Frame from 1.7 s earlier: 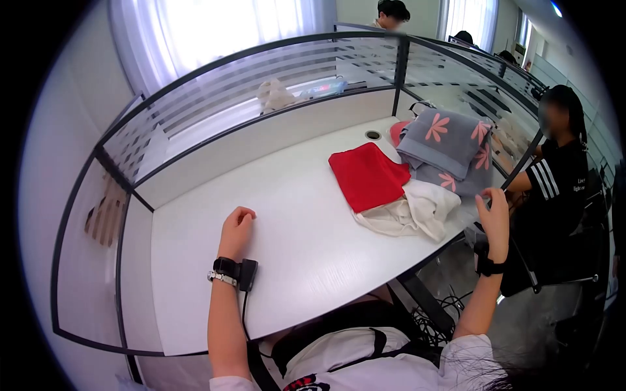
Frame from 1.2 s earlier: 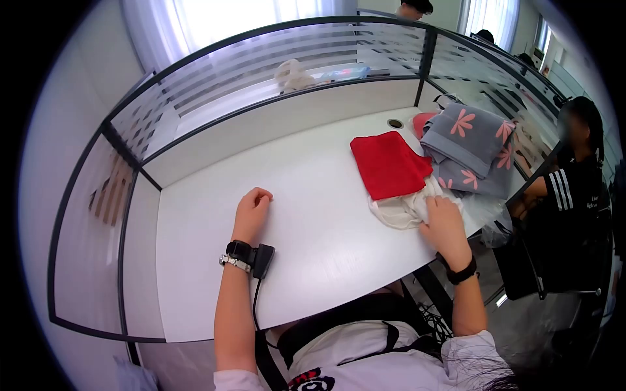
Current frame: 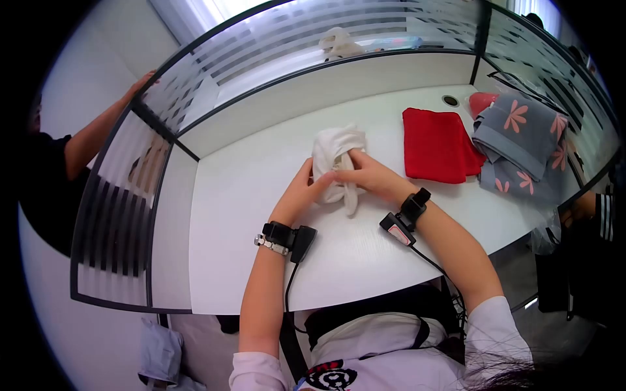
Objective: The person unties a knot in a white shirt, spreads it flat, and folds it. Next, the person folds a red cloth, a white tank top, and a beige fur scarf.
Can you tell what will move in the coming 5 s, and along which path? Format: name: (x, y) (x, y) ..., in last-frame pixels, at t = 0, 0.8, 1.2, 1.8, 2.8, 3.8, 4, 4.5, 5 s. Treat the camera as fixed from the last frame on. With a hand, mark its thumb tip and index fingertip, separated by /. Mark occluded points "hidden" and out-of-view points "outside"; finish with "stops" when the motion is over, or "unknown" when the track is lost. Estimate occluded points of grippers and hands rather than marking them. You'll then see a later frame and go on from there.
white shirt: (337, 161) (325, 169) (312, 176) (339, 175) (338, 174) (295, 175) (332, 202) (326, 205) (351, 194)
left hand: (329, 165)/(327, 157) (313, 175)/(322, 159) (292, 162)/(302, 153) (288, 156)/(302, 165) (300, 153)/(307, 154) (161, 122)/(153, 74) (282, 119)/(271, 68) (276, 145)/(273, 101) (307, 114)/(312, 91)
right hand: (337, 171)/(332, 154) (342, 179)/(327, 164) (333, 170)/(327, 172) (375, 124)/(372, 122) (372, 124)/(366, 123) (392, 24)/(338, 3) (305, 124)/(288, 101) (304, 71)/(296, 102) (342, 125)/(334, 123)

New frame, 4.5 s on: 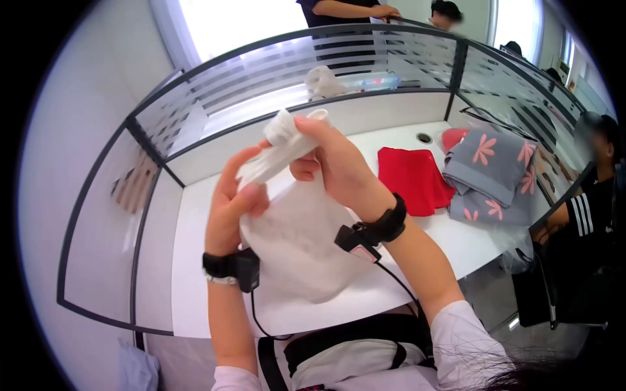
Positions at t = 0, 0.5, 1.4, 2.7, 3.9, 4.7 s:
white shirt: (303, 237) (326, 227) (326, 227) (294, 198) (309, 169) (301, 198)
left hand: (262, 182)/(261, 142) (289, 154)/(295, 133) (298, 154)/(298, 130) (210, 153)/(221, 151) (148, 166)/(139, 167) (220, 162)/(226, 144)
right hand: (290, 120)/(281, 146) (320, 165)/(312, 164) (308, 166)/(301, 166) (331, 101)/(321, 124) (406, 69)/(405, 100) (355, 89)/(344, 92)

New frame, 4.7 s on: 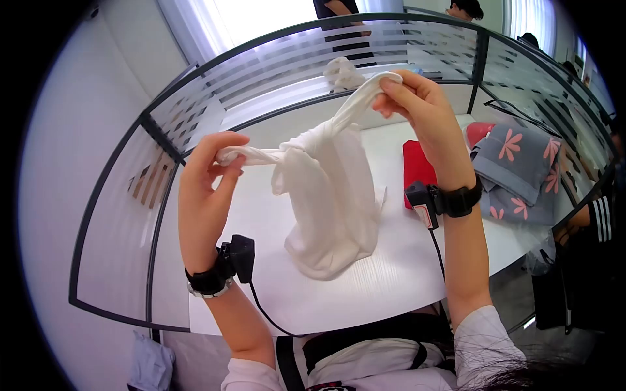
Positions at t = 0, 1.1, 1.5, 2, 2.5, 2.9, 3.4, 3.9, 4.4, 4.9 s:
white shirt: (330, 195) (327, 224) (323, 230) (322, 241) (316, 236) (317, 251) (323, 225) (326, 225) (333, 227) (338, 222)
left hand: (240, 156)/(246, 137) (268, 142)/(277, 146) (287, 168)/(286, 154) (293, 162)/(295, 151) (270, 147)/(273, 136) (291, 169)/(293, 161) (318, 170)/(306, 149) (312, 180)/(311, 154) (320, 176)/(314, 164) (297, 165)/(309, 152)
right hand: (385, 78)/(372, 82) (319, 166)/(284, 135) (303, 173)/(290, 170) (284, 193)/(282, 160) (285, 177)/(274, 173) (275, 204)/(272, 202) (296, 147)/(296, 157) (312, 157)/(311, 173) (325, 168)/(324, 153) (315, 150)/(335, 131)

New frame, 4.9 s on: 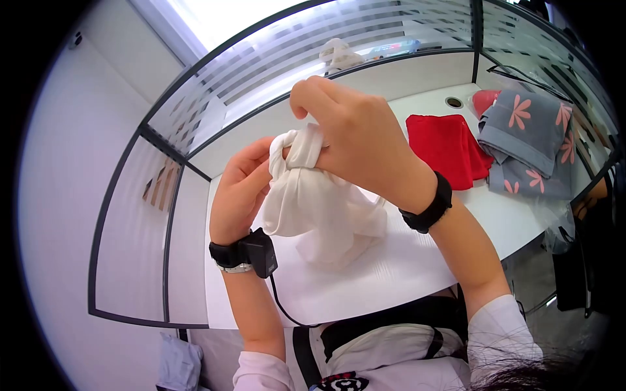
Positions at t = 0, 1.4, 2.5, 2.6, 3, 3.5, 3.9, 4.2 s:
white shirt: (328, 210) (315, 205) (307, 202) (305, 204) (329, 131) (335, 112) (289, 168) (304, 147)
left hand: (280, 154)/(293, 139) (248, 149)/(264, 151) (304, 156)/(289, 120) (305, 159)/(287, 119) (322, 182)/(326, 153) (185, 147)/(183, 142) (170, 161)/(180, 146) (196, 155)/(198, 141)
right hand: (292, 137)/(309, 114) (291, 135)/(302, 131) (289, 132)/(295, 89) (286, 167)/(279, 106) (316, 65)/(318, 39) (529, 34)/(505, 3) (419, 17)/(404, 12) (382, 52)/(378, 37)

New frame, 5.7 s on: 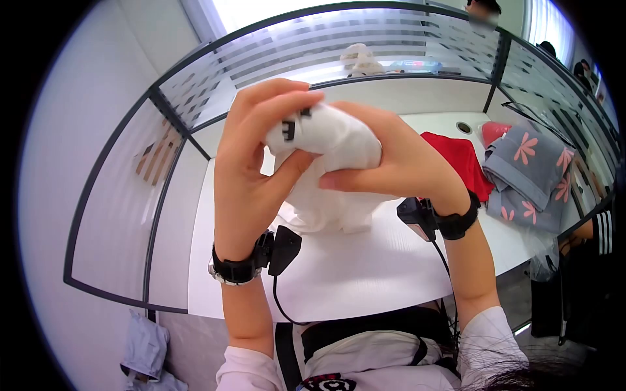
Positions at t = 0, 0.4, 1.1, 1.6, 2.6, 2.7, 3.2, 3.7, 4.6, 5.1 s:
white shirt: (331, 166) (339, 182) (371, 212) (429, 347) (335, 197) (337, 202) (350, 258) (351, 252) (369, 244) (363, 244)
left hand: (310, 148)/(317, 96) (312, 151)/(306, 90) (258, 141)/(256, 90) unknown
right hand: (325, 170)/(312, 122) (332, 145)/(329, 89) (417, 155)/(405, 28) unknown

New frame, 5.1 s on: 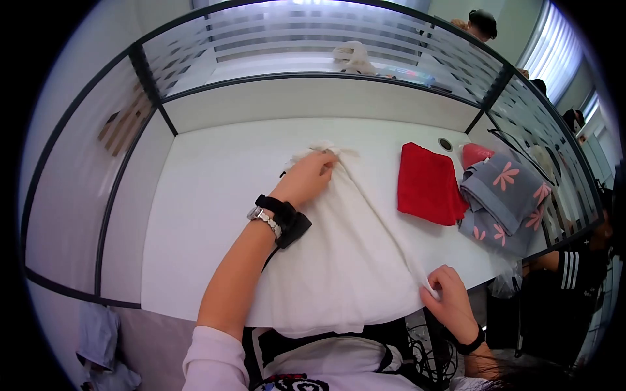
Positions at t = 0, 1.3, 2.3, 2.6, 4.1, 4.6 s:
white shirt: (337, 249) (323, 256) (328, 256) (325, 254) (315, 246) (315, 261)
left hand: (329, 168)/(332, 162) (324, 149)/(332, 159) (332, 156)/(327, 159) (308, 165)/(300, 167) (299, 163)/(295, 147) (289, 189)/(293, 180)
right hand: (425, 288)/(434, 285) (360, 341)/(364, 332) (351, 338)/(352, 333) (349, 340)/(346, 331) (320, 167)/(309, 148) (324, 180)/(315, 170)

